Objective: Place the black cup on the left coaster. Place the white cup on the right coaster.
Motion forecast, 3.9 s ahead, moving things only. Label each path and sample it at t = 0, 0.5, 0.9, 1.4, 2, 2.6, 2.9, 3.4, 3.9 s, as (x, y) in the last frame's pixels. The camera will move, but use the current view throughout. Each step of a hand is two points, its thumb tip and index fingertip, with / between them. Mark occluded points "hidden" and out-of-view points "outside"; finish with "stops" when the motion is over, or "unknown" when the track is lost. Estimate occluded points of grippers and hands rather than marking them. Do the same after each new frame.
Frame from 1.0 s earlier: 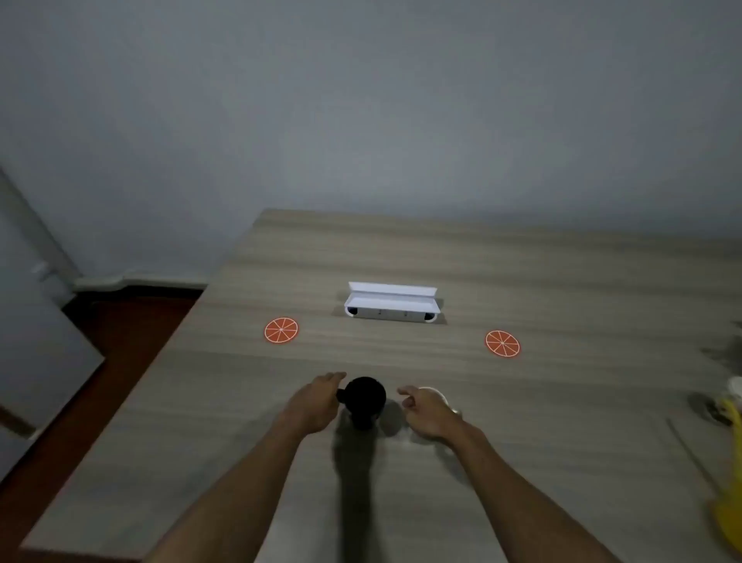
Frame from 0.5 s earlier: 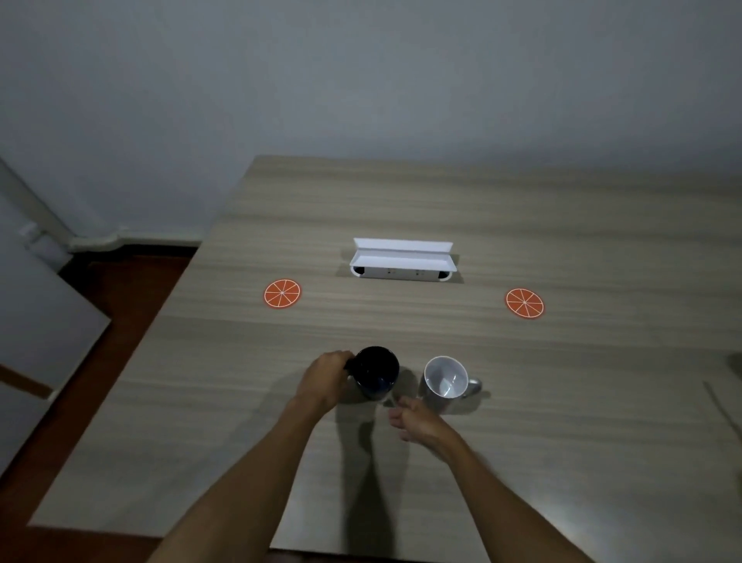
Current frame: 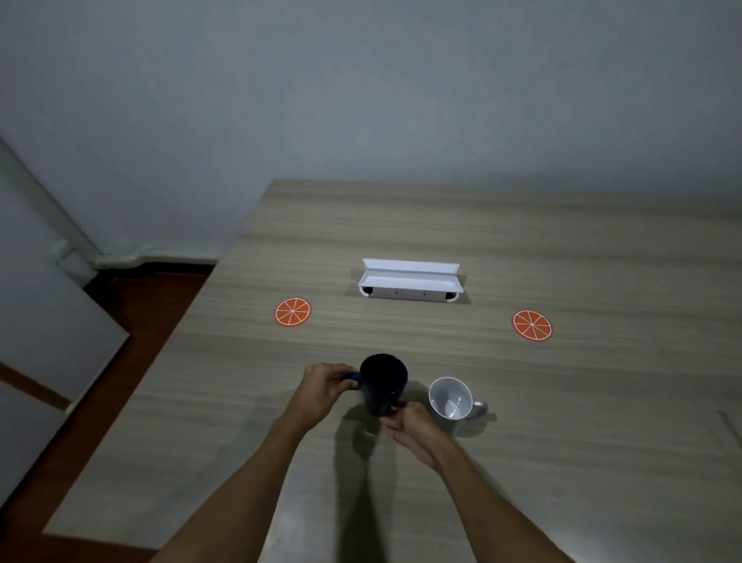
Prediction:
black cup: (381, 382) (353, 312) (294, 273) (283, 282) (287, 288) stops
white cup: (450, 402) (450, 402) (450, 402) (450, 402) (450, 402) (450, 402) (450, 402) (452, 403) (456, 370)
left hand: (353, 384)/(359, 375) (316, 322)/(319, 311) (263, 277)/(267, 264) (259, 288)/(261, 279) (264, 293)/(267, 283) (285, 253)/(279, 250) (365, 288)/(362, 291) (415, 397)/(417, 419) (428, 358)/(440, 383)
right hand: (398, 421)/(383, 411) (384, 354)/(368, 336) (327, 302)/(318, 290) (304, 308)/(296, 300) (304, 305)/(298, 307) (356, 256)/(361, 244) (460, 297)/(458, 279) (483, 412)/(471, 407) (485, 377)/(482, 371)

